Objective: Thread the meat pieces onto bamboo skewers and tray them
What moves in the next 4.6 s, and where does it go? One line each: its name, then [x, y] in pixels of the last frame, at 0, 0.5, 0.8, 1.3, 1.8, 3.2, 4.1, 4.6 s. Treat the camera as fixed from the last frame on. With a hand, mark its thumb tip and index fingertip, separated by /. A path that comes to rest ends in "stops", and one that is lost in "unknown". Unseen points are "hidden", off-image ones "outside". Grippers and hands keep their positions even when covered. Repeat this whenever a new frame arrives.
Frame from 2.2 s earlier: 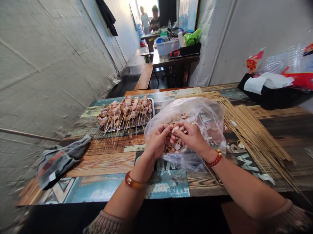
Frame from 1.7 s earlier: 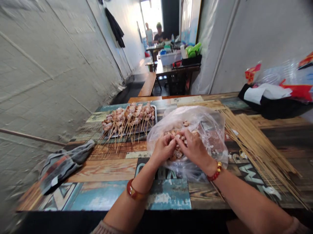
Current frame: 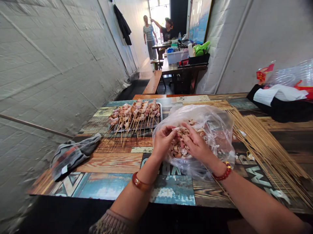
bamboo skewer with meat: [203, 164] [204, 165] [204, 164] [205, 165] [205, 165] [202, 165] [194, 158] [195, 158]
small pale meat piece: [176, 129] [177, 130] [176, 129] [177, 129] [177, 129] [183, 133] hidden hidden
left hand: [179, 130]/[176, 129] [179, 130]/[176, 129] [179, 129]/[174, 129] [179, 130]/[176, 130] [179, 130]/[176, 130] [183, 136]/[183, 135] [171, 125]/[171, 129] [175, 127]/[178, 128]
right hand: [183, 136]/[180, 125] [183, 136]/[178, 126] [183, 137]/[178, 125] [184, 138]/[178, 125] [183, 138]/[178, 125] [185, 135]/[183, 131] [179, 141]/[179, 145] [179, 141]/[179, 148]

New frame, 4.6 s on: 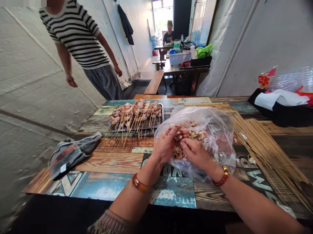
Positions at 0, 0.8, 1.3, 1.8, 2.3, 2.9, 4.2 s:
bamboo skewer with meat: [197, 159] [199, 160] [214, 169] [212, 162] [217, 156] [214, 152] [209, 154]
left hand: [177, 128]/[181, 129] [177, 128]/[180, 130] [174, 127]/[179, 125] [175, 132]/[179, 131] [175, 132]/[179, 127] [184, 128]/[185, 129] [185, 134]/[183, 132]
right hand: [181, 143]/[181, 150] [182, 141]/[183, 148] [193, 129]/[189, 125] [191, 131]/[188, 128] [197, 124]/[194, 122] [198, 123]/[194, 120] [196, 126]/[192, 123]

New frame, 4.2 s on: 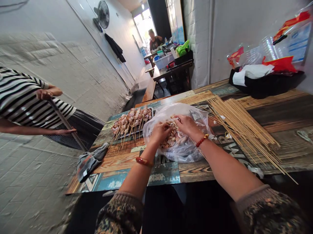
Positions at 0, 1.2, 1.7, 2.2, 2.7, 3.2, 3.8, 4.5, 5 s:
bamboo skewer with meat: [192, 141] [185, 145] [182, 146] [181, 146] [183, 149] [183, 150] [177, 145] [175, 145] [173, 144]
left hand: [171, 129]/[170, 128] [165, 130]/[166, 128] [164, 130]/[163, 126] [161, 129]/[163, 125] [159, 128]/[160, 126] [161, 129]/[165, 129] [160, 127]/[164, 130] [160, 127]/[164, 129] [155, 125]/[162, 127]
right hand: [175, 120]/[174, 118] [166, 127]/[163, 126] [163, 129]/[164, 128] [162, 131]/[162, 130] [163, 131]/[162, 126] [163, 134]/[163, 124] [164, 132]/[168, 139] [164, 134]/[167, 140] [163, 134]/[166, 141]

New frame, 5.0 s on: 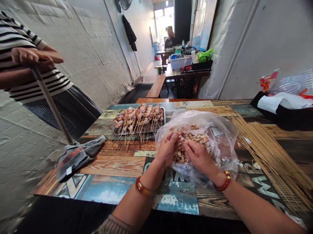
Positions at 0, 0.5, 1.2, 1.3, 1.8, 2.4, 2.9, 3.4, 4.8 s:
bamboo skewer with meat: [198, 162] [199, 162] [198, 161] [199, 162] [199, 163] [198, 163] [198, 164] [204, 168] [209, 174]
right hand: [184, 145]/[185, 153] [184, 146]/[185, 153] [184, 146]/[183, 153] [185, 147]/[184, 153] [185, 146]/[184, 153] [184, 147]/[183, 154] [183, 146]/[181, 143] [192, 137]/[187, 134] [185, 141]/[181, 135]

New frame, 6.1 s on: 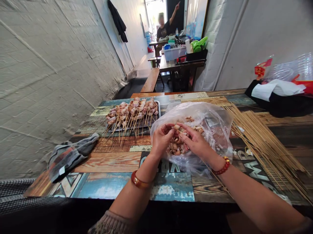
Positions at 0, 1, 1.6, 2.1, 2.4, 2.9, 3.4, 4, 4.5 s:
bamboo skewer with meat: [203, 162] [204, 163] [203, 161] [203, 161] [202, 161] [202, 161] [202, 162] [202, 161] [197, 159]
left hand: [178, 128]/[175, 126] [177, 130]/[175, 128] [177, 129]/[175, 130] [178, 129]/[178, 126] [177, 129]/[175, 128] [177, 130]/[174, 130] [179, 131]/[176, 131] [181, 130]/[183, 126] [172, 125]/[175, 125]

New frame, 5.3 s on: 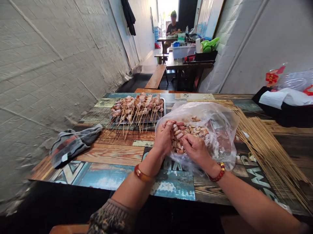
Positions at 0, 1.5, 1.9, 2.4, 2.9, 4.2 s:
bamboo skewer with meat: [194, 153] [193, 152] [194, 150] [191, 150] [191, 151] [188, 148]
left hand: [175, 119]/[176, 122] [179, 122]/[182, 122] [182, 125]/[183, 125] [175, 121]/[177, 123] [176, 122]/[178, 121] [166, 117]/[168, 116]

